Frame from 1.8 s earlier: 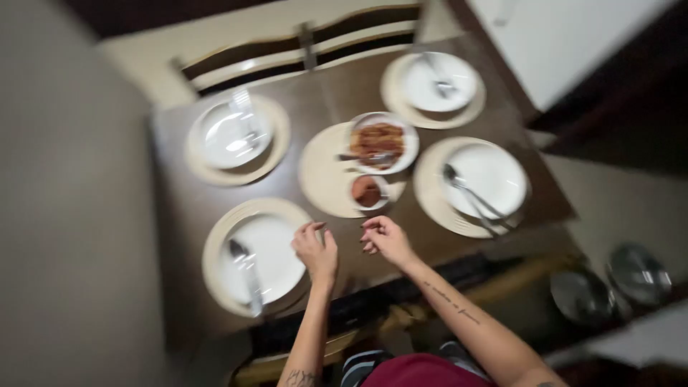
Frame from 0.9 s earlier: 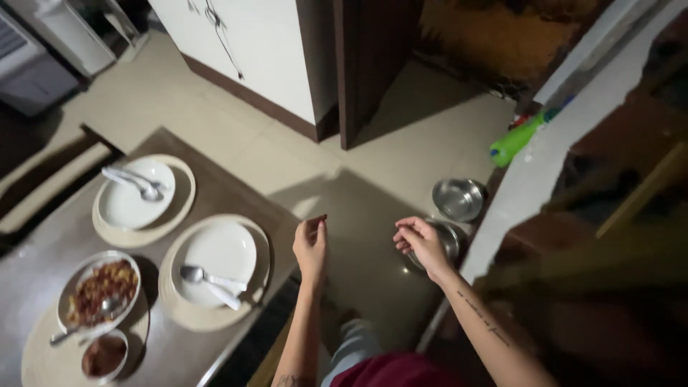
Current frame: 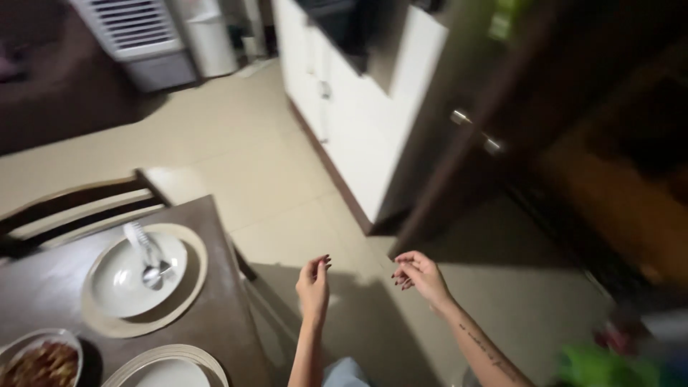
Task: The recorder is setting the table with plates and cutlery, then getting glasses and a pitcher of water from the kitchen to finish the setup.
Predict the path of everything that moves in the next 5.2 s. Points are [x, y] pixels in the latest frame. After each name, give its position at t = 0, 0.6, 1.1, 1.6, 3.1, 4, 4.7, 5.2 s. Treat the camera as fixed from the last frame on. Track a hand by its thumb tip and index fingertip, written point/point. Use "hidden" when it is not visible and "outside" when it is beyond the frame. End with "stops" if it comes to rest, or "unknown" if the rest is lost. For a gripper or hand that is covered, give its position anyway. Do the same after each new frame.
left hand: [321, 262]/[325, 257] [218, 131]/[217, 131] [120, 91]/[118, 92] outside outside outside unknown
right hand: [403, 263]/[397, 262] [278, 120]/[272, 123] [179, 49]/[176, 55] [3, 28]/[0, 34] outside outside unknown

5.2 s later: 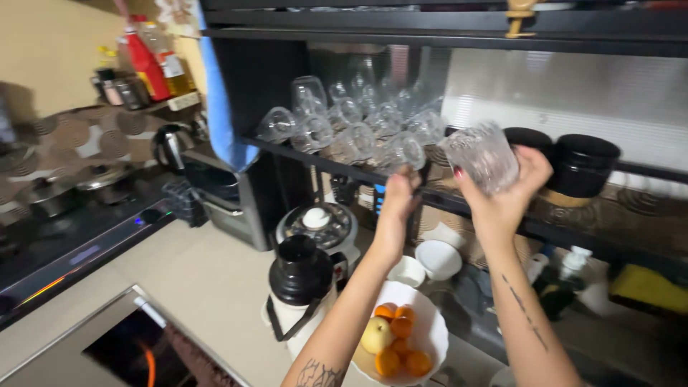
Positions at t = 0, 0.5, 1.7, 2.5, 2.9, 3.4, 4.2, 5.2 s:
clear textured drinking glass: [482, 158] [286, 282] hidden hidden hidden hidden hidden hidden
left hand: [396, 180]/[410, 167] [240, 273]/[285, 241] unknown
right hand: [462, 172]/[518, 151] [288, 300]/[317, 242] unknown

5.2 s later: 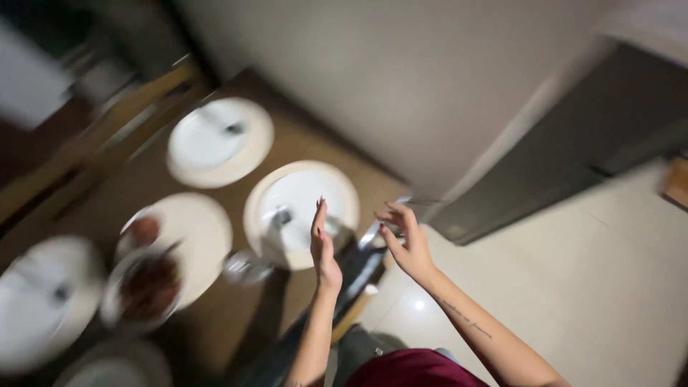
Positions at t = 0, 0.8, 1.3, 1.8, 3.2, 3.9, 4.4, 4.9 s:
left hand: [321, 232]/[322, 202] outside outside outside outside outside outside outside
right hand: [383, 229]/[389, 206] outside outside outside outside outside outside outside

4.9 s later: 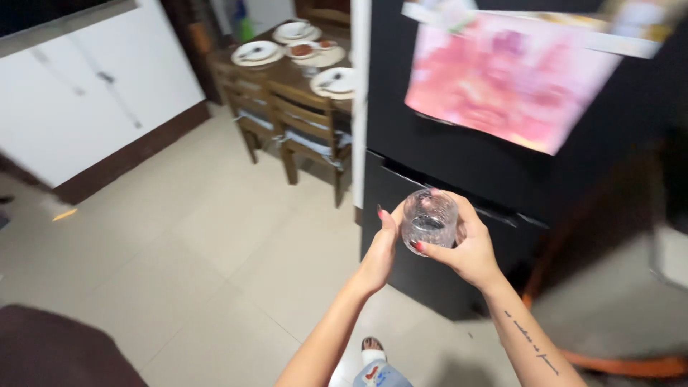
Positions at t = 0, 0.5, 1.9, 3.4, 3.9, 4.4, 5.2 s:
clear textured drinking glass: [430, 221] [305, 124] [261, 43] [280, 62] stops
left hand: [382, 210]/[418, 195] [267, 126]/[291, 121] [251, 44]/[262, 49] [294, 46]/[308, 54] [301, 115]/[312, 136] [377, 205]/[381, 237] outside
right hand: [418, 247]/[433, 195] [301, 140]/[305, 111] [253, 42]/[261, 31] [295, 67]/[308, 67] [270, 159]/[269, 169] [330, 248]/[330, 267] outside

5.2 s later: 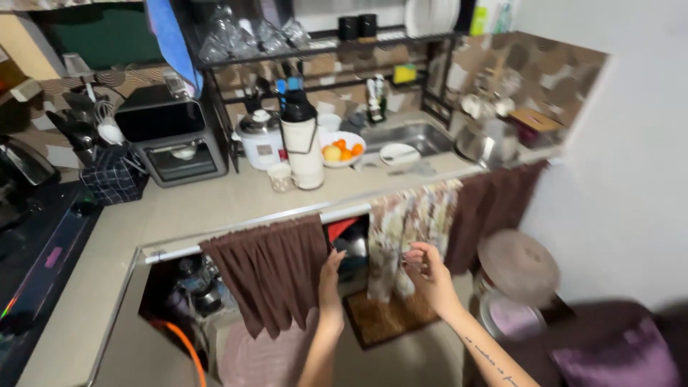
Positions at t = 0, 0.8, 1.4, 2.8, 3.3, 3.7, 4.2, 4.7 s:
clear textured drinking glass: [296, 33] [296, 33] [296, 28] [220, 91] [183, 362] outside hidden hidden
left hand: [329, 264]/[341, 253] [296, 52]/[300, 48] [296, 15]/[285, 22] [220, 83]/[196, 78] [217, 386]/outside unknown
right hand: [407, 268]/[413, 247] [332, 76]/[333, 59] [296, 47]/[291, 20] [226, 96]/[217, 79] [222, 359]/[170, 341] outside unknown

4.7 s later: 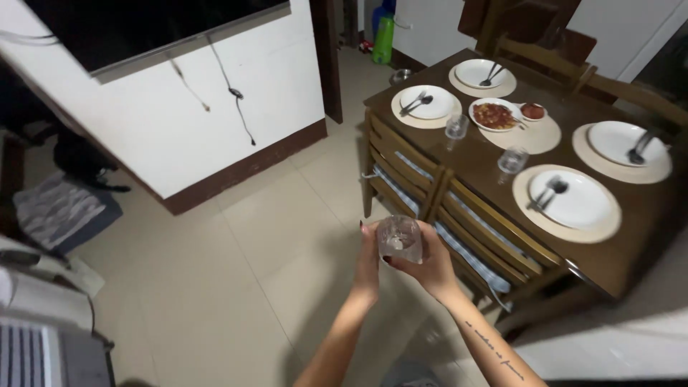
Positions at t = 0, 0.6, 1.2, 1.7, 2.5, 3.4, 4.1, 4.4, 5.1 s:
clear textured drinking glass: [399, 240] [321, 87] [331, 9] outside outside outside [624, 40] [617, 75] [600, 114]
left hand: [361, 229]/[390, 220] [302, 94]/[314, 95] [320, 20]/[335, 26] outside outside outside/[602, 0] [634, 70]/[608, 85] [616, 108]/[593, 122] [597, 141]/[570, 147]
right hand: [391, 263]/[404, 225] [317, 106]/[325, 83] [327, 30]/[340, 21] [383, 2]/outside outside outside/[599, 4] [610, 56]/[608, 69] [608, 87]/[601, 98] [594, 126]/[573, 130]

